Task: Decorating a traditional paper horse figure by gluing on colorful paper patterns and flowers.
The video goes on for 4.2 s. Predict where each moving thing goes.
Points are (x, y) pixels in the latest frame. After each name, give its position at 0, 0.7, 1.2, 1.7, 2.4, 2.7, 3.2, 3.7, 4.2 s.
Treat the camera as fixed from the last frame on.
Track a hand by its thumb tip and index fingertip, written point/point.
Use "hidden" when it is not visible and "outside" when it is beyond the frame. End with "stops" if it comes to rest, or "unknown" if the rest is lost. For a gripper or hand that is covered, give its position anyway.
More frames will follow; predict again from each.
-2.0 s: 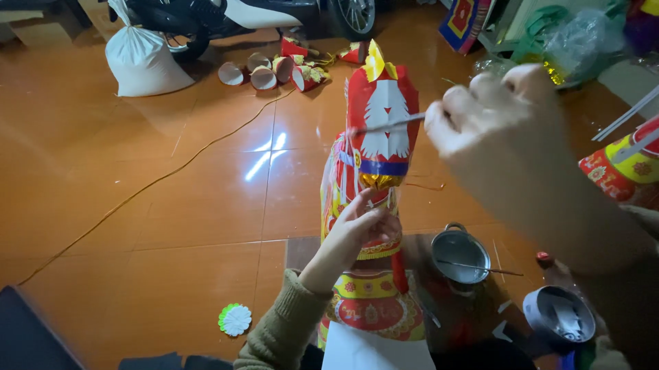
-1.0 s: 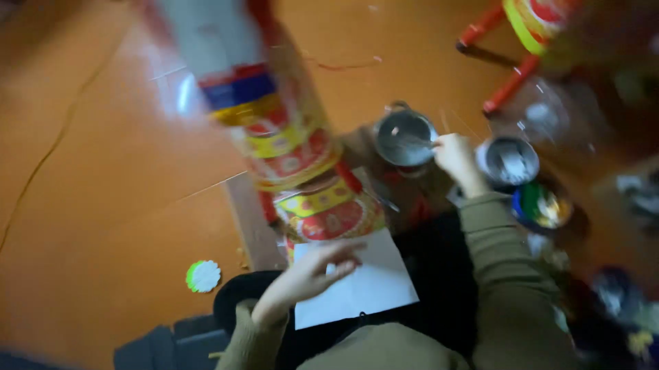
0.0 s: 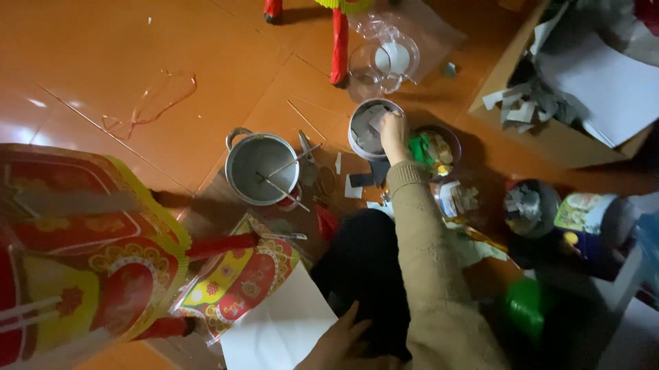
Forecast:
paper eye cutout: hidden (376, 146) (251, 311) (244, 336) (253, 308) (247, 318) (258, 313) outside hidden
paper eye cutout: hidden hidden hidden hidden (297, 252) (387, 129) hidden hidden hidden
left hand: (372, 343)/(365, 313) (350, 306)/(354, 294) (257, 304)/(261, 305) (258, 329)/(252, 328) (257, 312)/(259, 308) (250, 319)/(257, 326) (260, 314)/(260, 321) outside outside
right hand: (385, 120)/(385, 123) (375, 147)/(373, 149) (273, 345)/(275, 332) unknown

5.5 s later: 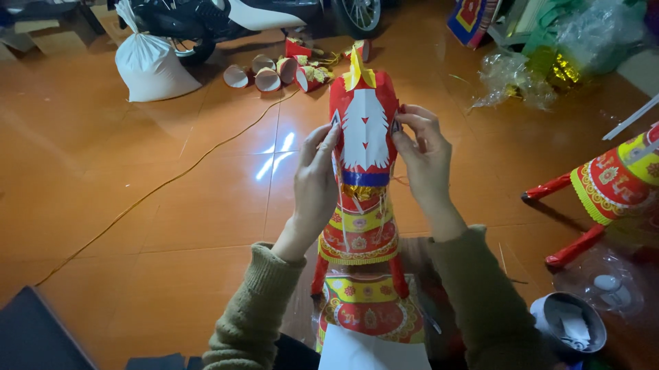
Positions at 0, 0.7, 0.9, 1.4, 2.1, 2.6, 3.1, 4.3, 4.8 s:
white and purple pen-shaped knife: (431, 321) (431, 321) (431, 321) (431, 321) (424, 307) (472, 101) (434, 48) (331, 25) (397, 175)
left hand: (325, 150)/(338, 125) (319, 147)/(336, 125) (310, 169)/(314, 150) (317, 241)/(315, 225) (319, 205)/(304, 183) (353, 186)/(338, 154) (365, 181)/(343, 149) (363, 180)/(342, 153) (369, 178)/(342, 151)
right hand: (396, 131)/(398, 119) (401, 129)/(398, 117) (441, 160)/(436, 150) (467, 329)/(461, 328) (427, 313)/(429, 311) (484, 93)/(490, 88) (441, 27)/(441, 31) (325, 37)/(335, 27) (381, 104)/(379, 111)

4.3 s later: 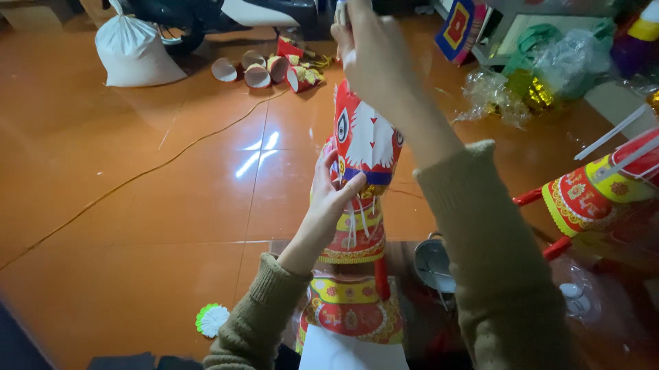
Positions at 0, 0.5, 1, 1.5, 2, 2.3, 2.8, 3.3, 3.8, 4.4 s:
white and purple pen-shaped knife: (341, 15) (391, 172) (419, 259) (405, 323) stops
red paper horse ear: hidden hidden hidden hidden hidden (439, 316) (387, 314) (353, 317) (355, 316) (376, 325)
left hand: (360, 174)/(338, 148) (366, 174)/(338, 146) (341, 260)/(321, 217) outside (398, 356)/(396, 349) (392, 356)/(391, 350) (391, 317)/(386, 309) (354, 305)/(353, 303) (356, 302)/(356, 301) (372, 329)/(378, 324)
right hand: (334, 27)/(345, 18) (381, 101)/(379, 108) (414, 261)/(411, 259) (411, 333)/(409, 335) (432, 320)/(428, 306) (431, 317)/(430, 309) (394, 333)/(392, 325) (428, 290)/(427, 282) (410, 266)/(416, 262) (392, 329)/(381, 319)

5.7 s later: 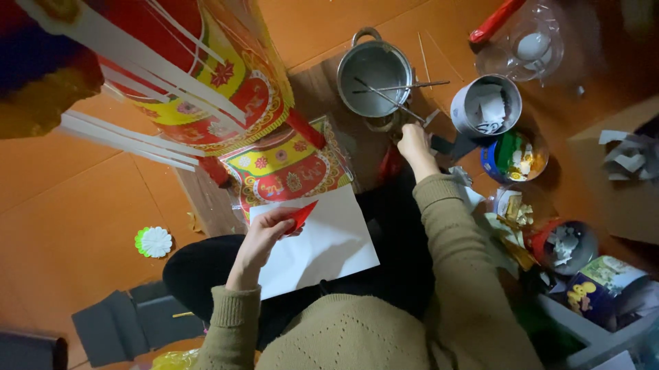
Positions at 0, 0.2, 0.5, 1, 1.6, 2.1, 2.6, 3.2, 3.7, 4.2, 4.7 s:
red paper horse ear: (301, 216) (301, 213) (295, 209) (309, 216) (285, 232) (276, 239) (278, 235) (284, 223) (280, 214) (280, 216) (276, 202)
small gold foil piece: hidden hidden (380, 158) hidden hidden hidden hidden hidden (293, 203) hidden hidden
left hand: (294, 221)/(301, 208) (296, 220)/(302, 207) (293, 214)/(299, 205) (303, 217)/(309, 206) (286, 231)/(292, 227) (273, 239)/(283, 234) (274, 237)/(284, 232) (277, 227)/(286, 220) (281, 215)/(286, 206) (280, 216)/(284, 208) (274, 208)/(278, 198)
right hand: (405, 140)/(401, 134) (400, 138)/(398, 138) (388, 154)/(387, 148) (316, 206)/(309, 196) (301, 226)/(281, 203) (299, 225)/(294, 220) (298, 220)/(295, 220) (304, 208)/(297, 202) (297, 186)/(297, 179) (287, 201)/(286, 188) (301, 192)/(308, 183)

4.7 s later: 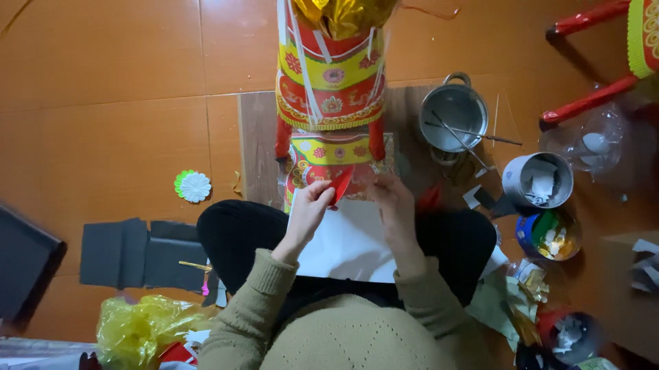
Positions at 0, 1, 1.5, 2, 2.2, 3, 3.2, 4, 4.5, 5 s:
red paper horse ear: (341, 185) (348, 190) (349, 193) (348, 194) (323, 190) (297, 160) (303, 162) stops
red paper horse ear: (429, 198) (429, 198) (429, 198) (429, 198) (429, 198) (449, 184) (404, 177) (321, 191) (326, 197) (337, 212)
left hand: (334, 191)/(340, 184) (347, 188)/(350, 187) (349, 191)/(349, 188) (344, 202)/(345, 196) (328, 194)/(333, 191) (305, 180)/(300, 173) (333, 184)/(332, 176) (321, 196)/(324, 201) (318, 201)/(318, 207) (330, 211)/(333, 219)
right hand: (368, 185)/(374, 180) (349, 178)/(361, 168) (345, 180)/(366, 154) (357, 174)/(370, 155) (393, 184)/(396, 178) (454, 196)/(455, 193) (403, 195)/(406, 195) (413, 120)/(412, 120) (420, 107)/(418, 104) (338, 217)/(329, 207)

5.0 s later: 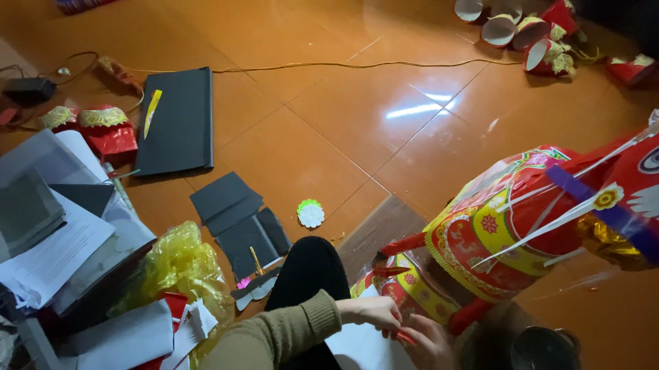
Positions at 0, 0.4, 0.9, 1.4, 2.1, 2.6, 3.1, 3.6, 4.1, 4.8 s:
glue brush stick: outside outside outside outside outside outside outside outside outside (530, 364)
red paper horse ear: (390, 271) (390, 271) (390, 271) (390, 271) (390, 271) (390, 271) (390, 271) (390, 271) (395, 266) (405, 283)
red paper horse ear: (404, 336) (401, 334) (413, 295) (426, 309) (428, 313) (429, 315) (411, 334) (414, 338) (404, 277) (418, 295)
left hand: (400, 330)/(396, 338) (399, 334)/(399, 345) (407, 302)/(409, 301) (418, 312)/(421, 313) (405, 315)/(419, 312) (422, 320)/(422, 320) (401, 339)/(405, 341) (393, 348)/(412, 354) (384, 292)/(390, 282) (404, 312)/(400, 307)
right hand: (398, 341)/(399, 326) (412, 349)/(412, 344) (462, 337)/(463, 331) (425, 316)/(429, 311) (423, 308)/(452, 308) (428, 313)/(464, 302) (416, 336)/(444, 325) (419, 335)/(437, 323) outside outside

